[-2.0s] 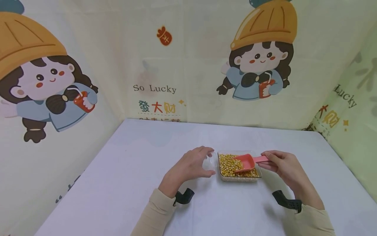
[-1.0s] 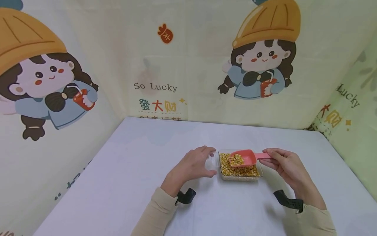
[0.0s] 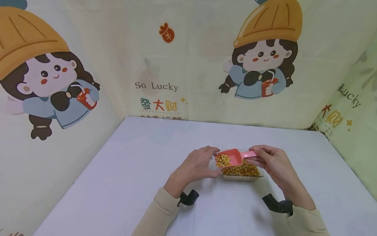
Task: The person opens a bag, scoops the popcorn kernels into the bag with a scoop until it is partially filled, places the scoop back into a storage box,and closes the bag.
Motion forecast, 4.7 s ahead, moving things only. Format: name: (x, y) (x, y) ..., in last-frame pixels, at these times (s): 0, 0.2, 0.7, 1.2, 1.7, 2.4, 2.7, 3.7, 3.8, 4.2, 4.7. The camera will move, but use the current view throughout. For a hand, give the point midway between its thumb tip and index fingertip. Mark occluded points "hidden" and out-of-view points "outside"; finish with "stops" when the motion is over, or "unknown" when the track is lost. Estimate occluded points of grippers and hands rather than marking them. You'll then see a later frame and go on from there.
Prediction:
pink plastic scoop: (233, 158) (232, 158) (229, 159) (229, 159) (227, 161) (236, 156) (241, 155) (253, 159) (253, 160) (254, 164) (252, 164)
right hand: (254, 149) (253, 149) (250, 149) (249, 152) (247, 153) (258, 150) (265, 148) (274, 149) (274, 149) (272, 153) (269, 154)

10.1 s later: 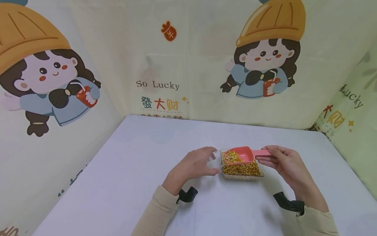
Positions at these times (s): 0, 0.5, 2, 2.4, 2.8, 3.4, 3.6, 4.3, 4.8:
pink plastic scoop: (244, 155) (239, 156) (234, 158) (238, 156) (248, 152) (252, 155) (253, 156) (258, 161) (259, 162)
right hand: (267, 149) (261, 149) (256, 148) (263, 147) (273, 146) (277, 147) (278, 148) (279, 151) (278, 152)

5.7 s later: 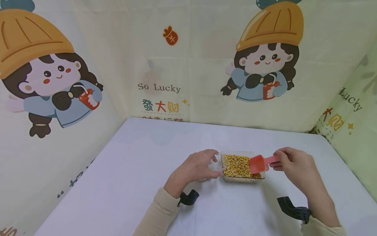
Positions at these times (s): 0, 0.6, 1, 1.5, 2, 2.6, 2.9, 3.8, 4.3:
pink plastic scoop: (259, 164) (256, 165) (256, 165) (254, 166) (254, 166) stops
right hand: (276, 155) (272, 157) (272, 157) (271, 157) (271, 157) (268, 155) (267, 156) (270, 156) (271, 156)

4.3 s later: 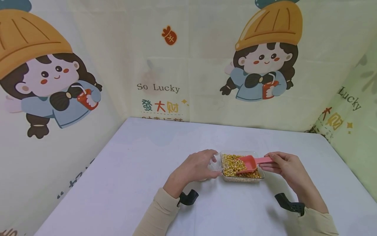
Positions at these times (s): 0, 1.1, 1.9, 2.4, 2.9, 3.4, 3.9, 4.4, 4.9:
pink plastic scoop: (250, 163) (251, 161) (247, 158) (241, 158) (237, 158) (234, 159) (233, 160) (234, 160) (239, 157)
right hand: (270, 155) (272, 155) (269, 151) (263, 150) (259, 150) (257, 150) (256, 150) (256, 150) (262, 149)

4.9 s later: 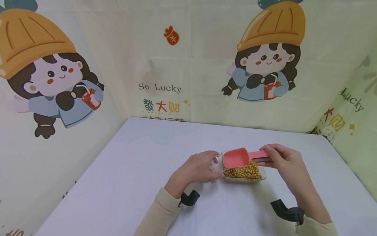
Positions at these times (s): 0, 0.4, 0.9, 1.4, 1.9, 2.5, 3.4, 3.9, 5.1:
pink plastic scoop: (240, 157) (247, 155) (252, 156) (255, 158) (255, 159) (258, 161) (256, 165) (255, 166) (248, 165)
right hand: (264, 149) (272, 149) (277, 149) (278, 149) (277, 150) (276, 152) (271, 156) (272, 157) (265, 157)

